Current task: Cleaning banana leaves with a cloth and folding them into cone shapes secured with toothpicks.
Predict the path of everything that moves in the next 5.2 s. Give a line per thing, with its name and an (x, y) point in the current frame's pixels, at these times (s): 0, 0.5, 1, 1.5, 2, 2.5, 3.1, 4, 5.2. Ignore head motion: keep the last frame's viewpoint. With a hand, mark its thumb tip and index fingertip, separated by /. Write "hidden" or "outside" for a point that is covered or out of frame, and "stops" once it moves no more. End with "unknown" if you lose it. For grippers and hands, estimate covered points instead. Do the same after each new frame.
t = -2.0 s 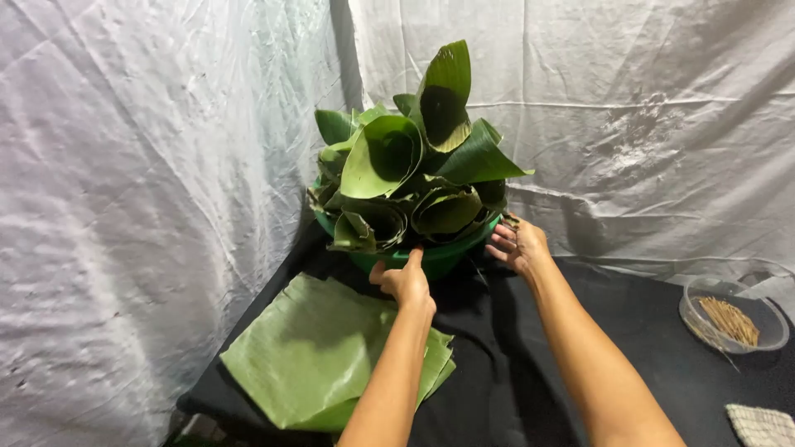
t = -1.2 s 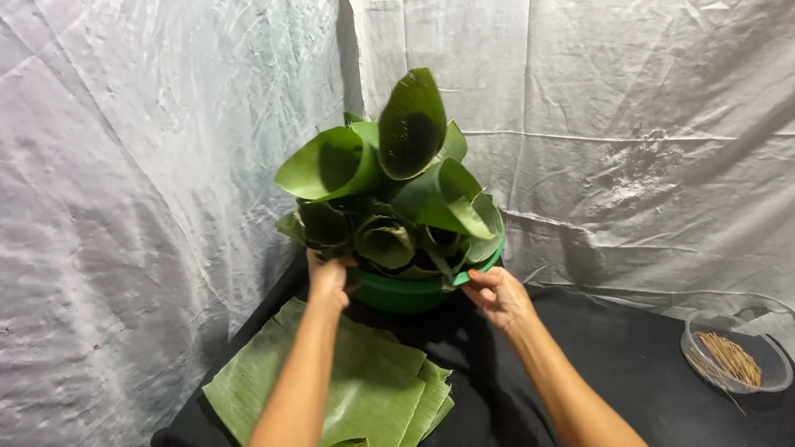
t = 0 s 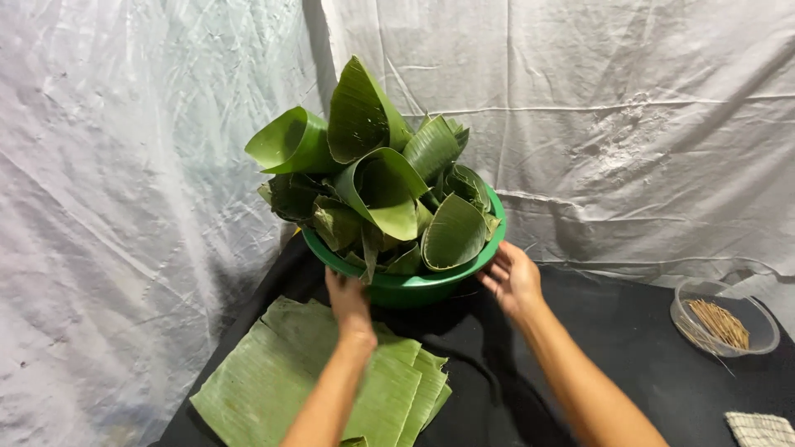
banana leaf sheet: (304, 385) (304, 385) (304, 385) (304, 385) (304, 385) (304, 385) (343, 393) (332, 445) (509, 409)
left hand: (358, 268)/(328, 255) (392, 274)/(348, 254) (331, 251)/(303, 220) (329, 256)/(308, 226) (333, 253)/(300, 236) (371, 284)/(341, 268) (276, 387)/(261, 362) (217, 435)/(212, 422) (393, 426)/(393, 398)
right hand: (499, 240)/(497, 240) (479, 241)/(489, 235) (442, 268)/(463, 269) (435, 279)/(457, 284) (440, 272)/(459, 277) (447, 297)/(453, 283) outside/(381, 429) outside/(418, 409) (612, 415)/(624, 374)

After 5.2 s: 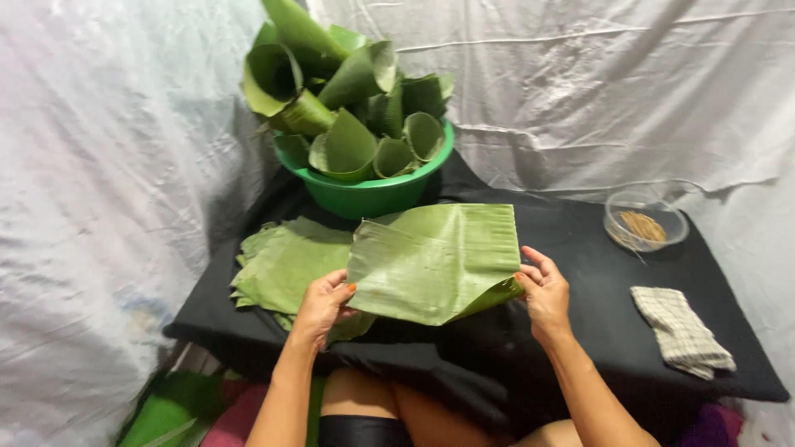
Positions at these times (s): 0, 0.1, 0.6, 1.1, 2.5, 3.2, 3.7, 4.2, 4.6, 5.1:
banana leaf sheet: (435, 263) (455, 265) (552, 283) (551, 296) stops
white checkered cloth: (681, 330) (681, 330) (681, 330) (666, 314) (582, 285) (572, 271) (525, 301) (502, 302) (605, 313) (577, 291)
left hand: (354, 287)/(355, 272) (375, 286)/(376, 269) (478, 305)/(479, 284) (484, 320)/(494, 298) (487, 317)/(492, 294) (484, 310)/(490, 293) (483, 317)/(487, 293) stops
right hand: (517, 276)/(528, 248) (538, 280)/(550, 253) (639, 297)/(646, 275) (690, 337)/(673, 313) (583, 300)/(577, 282) (568, 280)/(572, 262) (527, 321)/(524, 297) (500, 326)/(498, 298) (592, 326)/(594, 307) (574, 302)/(568, 284)

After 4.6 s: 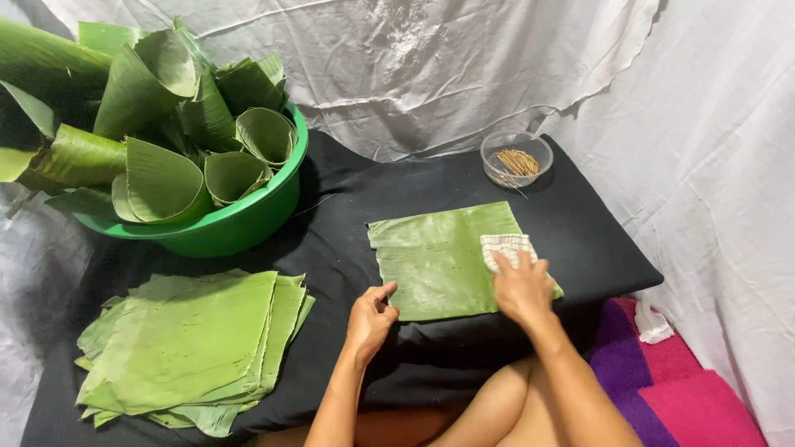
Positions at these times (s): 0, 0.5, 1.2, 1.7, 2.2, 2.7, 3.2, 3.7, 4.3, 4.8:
white checkered cloth: (508, 253) (479, 241) (480, 217) (415, 242) (421, 268) (530, 245) (576, 251) (567, 247) (473, 266) (488, 268)
right hand: (497, 279)/(494, 259) (475, 262)/(466, 245) (476, 234)/(471, 218) (410, 264)/(405, 246) (420, 300)/(411, 278) (538, 268)/(525, 252) (562, 276)/(529, 263) (565, 274)/(568, 248) (488, 271)/(482, 263) (558, 295)/(561, 280)

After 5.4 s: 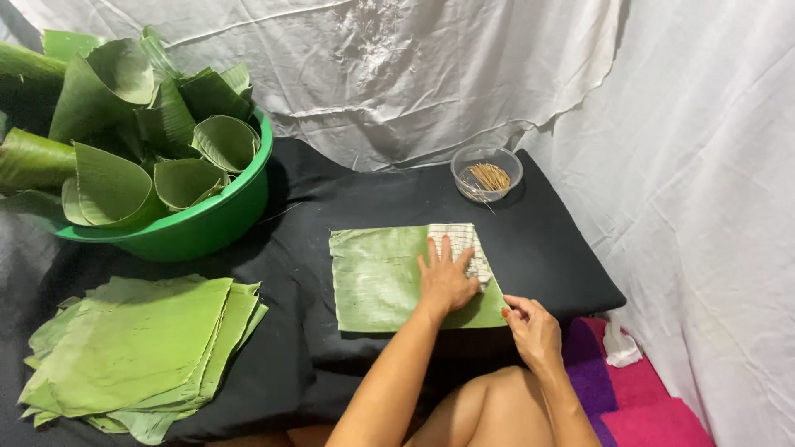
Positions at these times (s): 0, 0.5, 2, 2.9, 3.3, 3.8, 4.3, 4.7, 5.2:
banana leaf sheet: (414, 278) (414, 276) (406, 277) (411, 276) (402, 280) (398, 286) (431, 271) (424, 271) (422, 278)
white checkered cloth: (458, 252) (399, 251) (442, 266) (452, 257) (442, 260) (515, 263) (520, 279) (520, 279) (515, 253)
left hand: (473, 281)/(469, 247) (422, 273)/(412, 245) (460, 297)/(456, 265) (443, 264)/(436, 232) (349, 298)/(333, 260) (340, 313)/(320, 267) (310, 285)/(315, 274) (336, 236)/(338, 227) (345, 264)/(345, 250)
right hand: (506, 313)/(506, 302) (506, 313)/(506, 301) (494, 313)/(498, 298) (501, 311)/(503, 296) (437, 289)/(439, 270) (510, 316)/(500, 284) (554, 251)/(556, 243) (500, 216)/(504, 208) (503, 261)/(513, 241)

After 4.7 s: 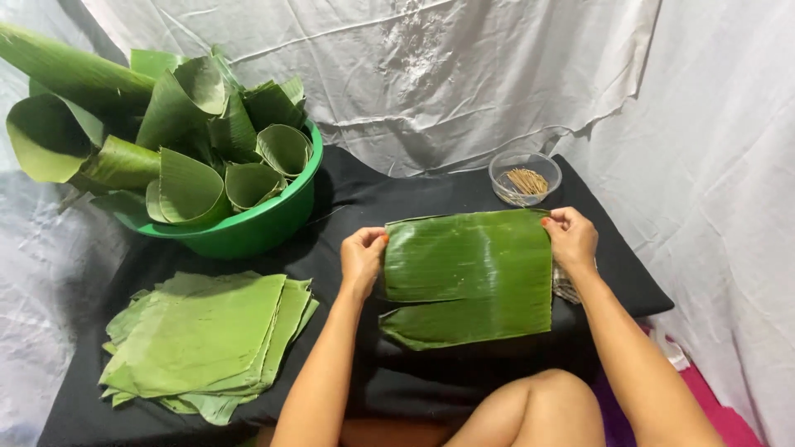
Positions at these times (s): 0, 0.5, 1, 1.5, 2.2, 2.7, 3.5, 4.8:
banana leaf sheet: (468, 276) (464, 283) (462, 284) (454, 284) (460, 284) (452, 285) (462, 283) (456, 281)
white checkered cloth: (566, 283) (561, 259) (488, 250) (509, 245) (568, 256) (489, 280) (488, 286) (460, 289)
left hand: (386, 240)/(388, 231) (390, 268)/(389, 254) (391, 273)/(391, 261) (389, 275)/(394, 263) (384, 276)/(388, 252) (385, 275)/(391, 255) (457, 277)/(454, 256) (473, 320)/(474, 286)
right hand: (543, 223)/(547, 216) (544, 268)/(553, 248) (469, 258)/(466, 252) (499, 255)/(493, 242) (572, 268)/(555, 254) (489, 275)/(483, 263) (532, 278)/(530, 265) (529, 280)/(527, 265)

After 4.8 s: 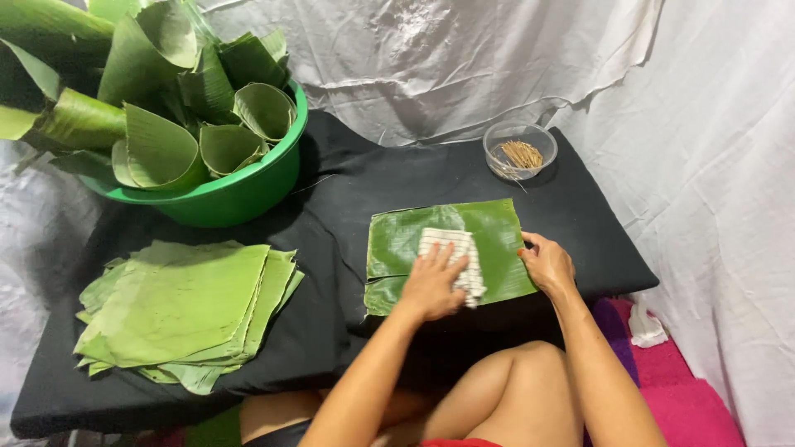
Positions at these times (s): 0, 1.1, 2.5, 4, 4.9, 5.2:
banana leaf sheet: (447, 255) (449, 265) (441, 249) (426, 288) (411, 270) (394, 246)
white checkered cloth: (451, 262) (460, 260) (570, 251) stops
narrow banana leaf strip: hidden hidden hidden hidden (501, 245) (580, 222)
left hand: (462, 294)/(466, 260) (376, 267)/(356, 242) (352, 231)/(344, 216) (383, 254)/(386, 244) (371, 248)/(378, 237) (349, 242)/(348, 230)
right hand: (521, 254)/(521, 239) (456, 287)/(456, 257) (515, 250)/(513, 239) (473, 256)/(474, 239) (510, 231)/(520, 227) (592, 214)/(610, 219)

